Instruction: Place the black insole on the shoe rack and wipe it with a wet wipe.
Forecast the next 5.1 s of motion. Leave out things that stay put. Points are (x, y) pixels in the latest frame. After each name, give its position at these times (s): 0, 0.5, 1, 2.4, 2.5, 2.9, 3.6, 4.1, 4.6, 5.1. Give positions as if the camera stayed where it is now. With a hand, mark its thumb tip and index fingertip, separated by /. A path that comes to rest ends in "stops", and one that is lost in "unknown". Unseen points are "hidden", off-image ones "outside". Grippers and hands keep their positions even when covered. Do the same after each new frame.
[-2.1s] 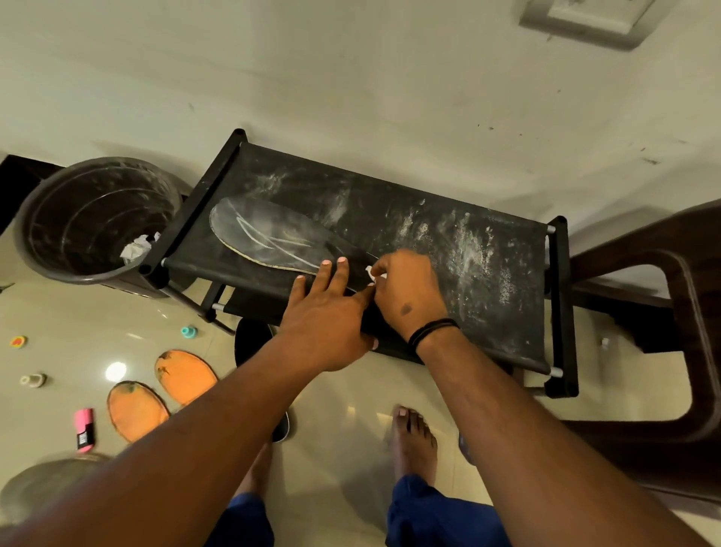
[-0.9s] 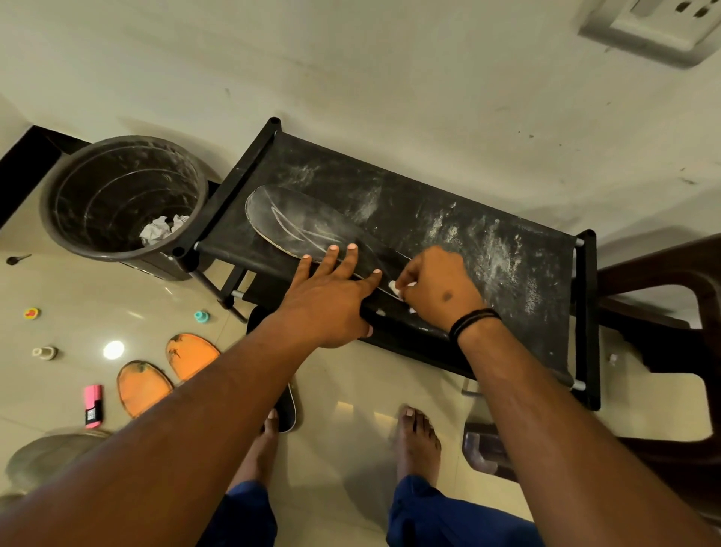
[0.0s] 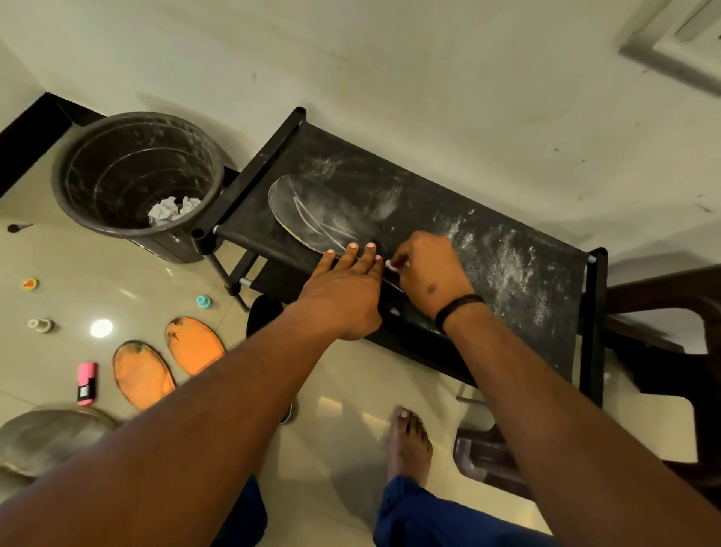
crumpled white wet wipe: (391, 265) (385, 254) (384, 244) (449, 258) (455, 260) (458, 264) (447, 290) (421, 286) (414, 264) (414, 256)
left hand: (381, 308)/(382, 248) (380, 308)/(383, 248) (380, 306)/(382, 249) (390, 306)/(385, 248) (390, 307)/(386, 247) (391, 307)/(385, 247) (398, 314)/(416, 265) (396, 311)/(404, 257) (384, 312)/(396, 257) (373, 305)/(376, 247)
right hand: (408, 272)/(396, 269) (399, 253)/(386, 252) (393, 241)/(382, 243) (457, 260)/(440, 255) (460, 263)/(442, 257) (450, 271)/(447, 254) (449, 291)/(436, 291) (426, 291)/(419, 288) (422, 269)/(416, 265) (415, 261)/(411, 259)

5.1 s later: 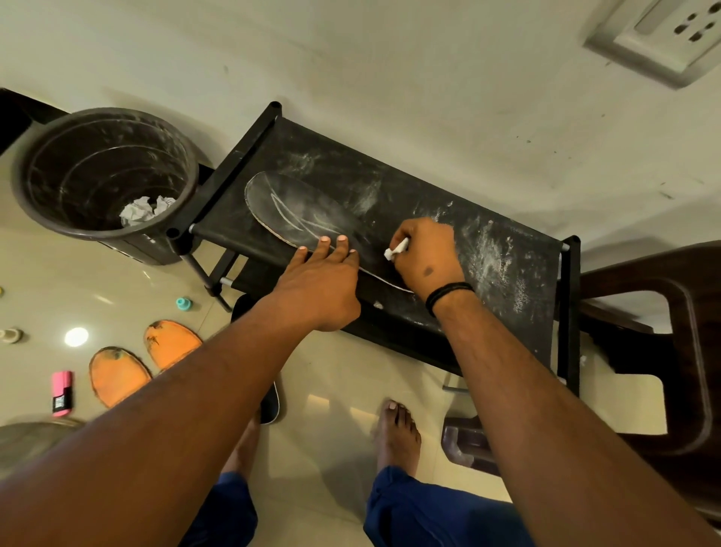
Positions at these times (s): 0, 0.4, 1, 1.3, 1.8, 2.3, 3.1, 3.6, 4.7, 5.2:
black insole: (337, 231) (334, 231) (333, 231) (332, 232) (330, 233) (332, 232) (334, 231) (333, 232) (378, 245) (375, 246)
crumpled white wet wipe: (395, 249) (375, 250) (363, 262) (370, 241) (365, 252) (362, 256) (379, 240) (385, 236) (418, 243) (390, 250)
left hand: (356, 299)/(357, 241) (351, 298)/(355, 242) (343, 296)/(354, 250) (343, 296)/(352, 249) (343, 298)/(354, 252) (345, 299)/(357, 254) (346, 299)/(355, 253) (346, 298)/(357, 251) (394, 310)/(391, 258) (386, 306)/(392, 266)
right hand: (396, 254)/(392, 252) (380, 253)/(370, 252) (369, 261)/(359, 266) (377, 246)/(363, 247) (373, 251)/(361, 256) (368, 254)/(359, 262) (390, 246)/(375, 243) (392, 240)/(379, 239) (417, 252)/(409, 246) (397, 249)/(384, 245)

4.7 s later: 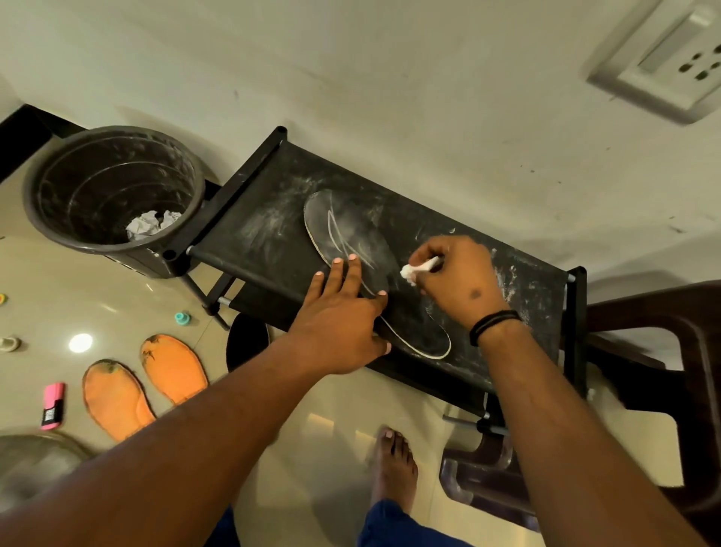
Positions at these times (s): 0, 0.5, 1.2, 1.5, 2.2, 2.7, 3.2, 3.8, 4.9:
black insole: (376, 271) (373, 271) (372, 274) (372, 273) (367, 271) stops
crumpled white wet wipe: (417, 270) (388, 275) (386, 265) (397, 299) (370, 280) (360, 284) (368, 300) stops
left hand: (390, 339)/(389, 284) (382, 334)/(390, 292) (375, 337)/(388, 293) (374, 338)/(388, 294) (372, 341)/(390, 302) stops
right hand: (415, 279)/(408, 272) (395, 275)/(383, 269) (397, 268)/(384, 264) (410, 293)/(394, 292) (382, 273)/(367, 274) (368, 280)/(357, 277) (374, 290)/(360, 289) (378, 284)/(361, 287) (380, 297)/(369, 295)

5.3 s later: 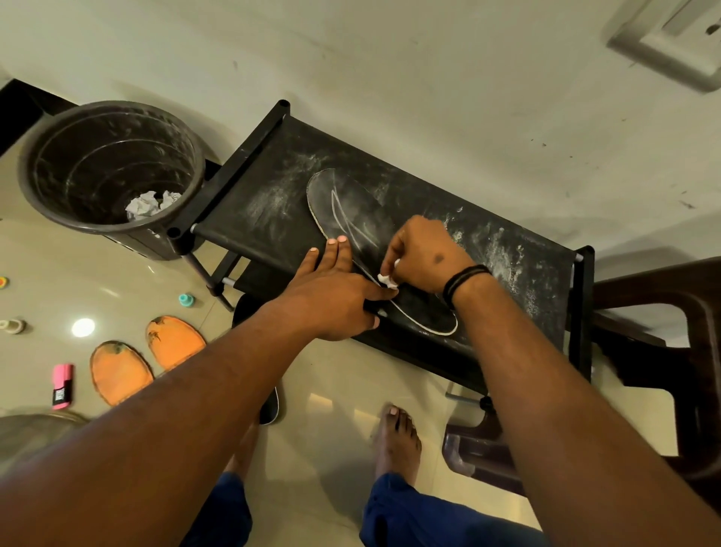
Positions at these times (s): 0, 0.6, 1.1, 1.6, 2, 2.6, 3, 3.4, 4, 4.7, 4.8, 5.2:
black insole: (377, 248) (380, 249) (371, 244) (365, 237) (363, 234) (364, 237) (380, 249) (383, 248) (385, 249) (395, 277) stops
crumpled white wet wipe: (389, 280) (400, 280) (377, 260) (371, 256) (369, 252) (375, 256) (416, 289) (406, 287) (404, 269) (427, 275) (422, 279) (413, 287)
left hand: (381, 313)/(398, 278) (383, 311)/(399, 277) (384, 310)/(400, 278) (384, 313)/(399, 281) (383, 313)/(396, 281) (384, 313)/(399, 281) (383, 311)/(398, 278) (384, 315)/(395, 270) (388, 286)/(373, 231) (399, 323)/(404, 230) (396, 323)/(408, 248) (404, 300)/(389, 271)
right hand: (399, 269)/(384, 273) (409, 269)/(396, 271) (387, 261)/(377, 261) (365, 262)/(359, 262) (372, 253)/(362, 253) (370, 262)/(361, 262) (421, 290)/(414, 289) (411, 285)/(404, 284) (399, 267)/(402, 267) (424, 277)/(425, 277) (418, 279)/(421, 278) (417, 287)/(418, 295)

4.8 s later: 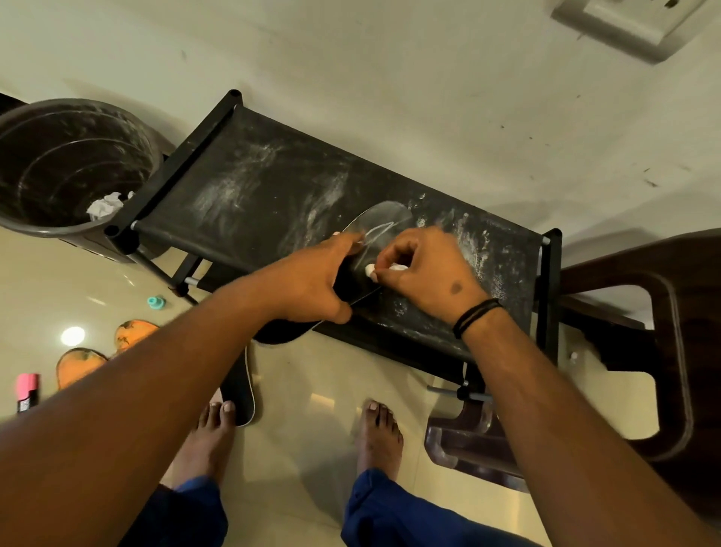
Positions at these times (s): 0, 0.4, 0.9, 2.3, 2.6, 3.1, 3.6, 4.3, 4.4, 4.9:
crumpled white wet wipe: (379, 270) (372, 278) (381, 268) (389, 263) (370, 272) (366, 273) (360, 266) (380, 266) (377, 255) (374, 251)
left hand: (352, 316)/(366, 238) (362, 291)/(348, 263) (354, 293)/(346, 243) (355, 293)/(348, 244) (356, 294)/(351, 248) (356, 294)/(353, 250) (357, 294)/(356, 253) (355, 293)/(349, 244) stops
right hand: (375, 270)/(377, 268) (376, 278)/(378, 286) (373, 273)/(373, 266) (389, 268)/(375, 265) (369, 276)/(353, 278) (369, 277)/(362, 284) (351, 271)/(347, 271) (383, 261)/(383, 259) (380, 254)/(379, 251) (375, 248)/(374, 249)

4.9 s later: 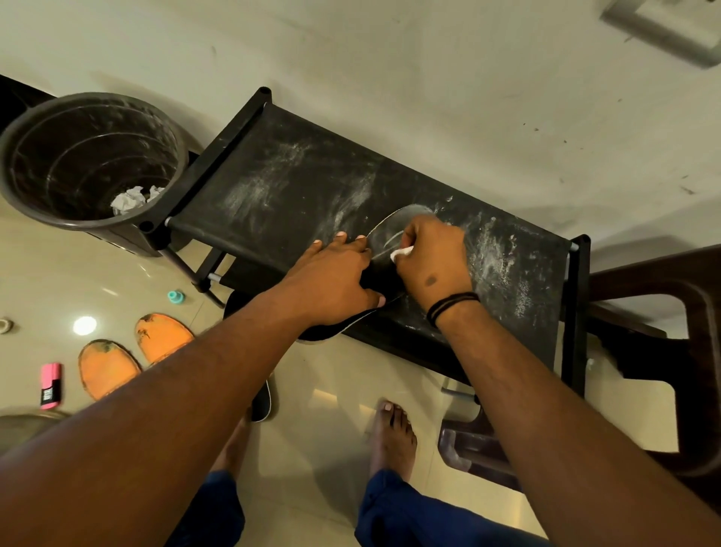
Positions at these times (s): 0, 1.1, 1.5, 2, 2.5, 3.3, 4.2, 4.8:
black insole: (373, 272) (367, 273) (371, 272) (363, 257) (359, 264) (368, 259) (376, 257) (377, 257)
crumpled white wet wipe: (401, 253) (383, 249) (399, 249) (368, 263) (366, 252) (383, 244) (400, 240) (399, 245)
left hand: (383, 295)/(376, 248) (384, 295)/(376, 241) (384, 293)/(370, 239) (376, 316)/(383, 299) (375, 316)/(383, 311) (374, 314)/(380, 304) (373, 311)/(378, 304) (381, 305)/(379, 300)
right hand: (403, 250)/(401, 250) (389, 254)/(381, 249) (407, 251)/(397, 245) (384, 258)/(371, 257) (379, 252)/(365, 254) (386, 246)/(369, 245) (408, 248)/(394, 245) (402, 250)/(401, 245)

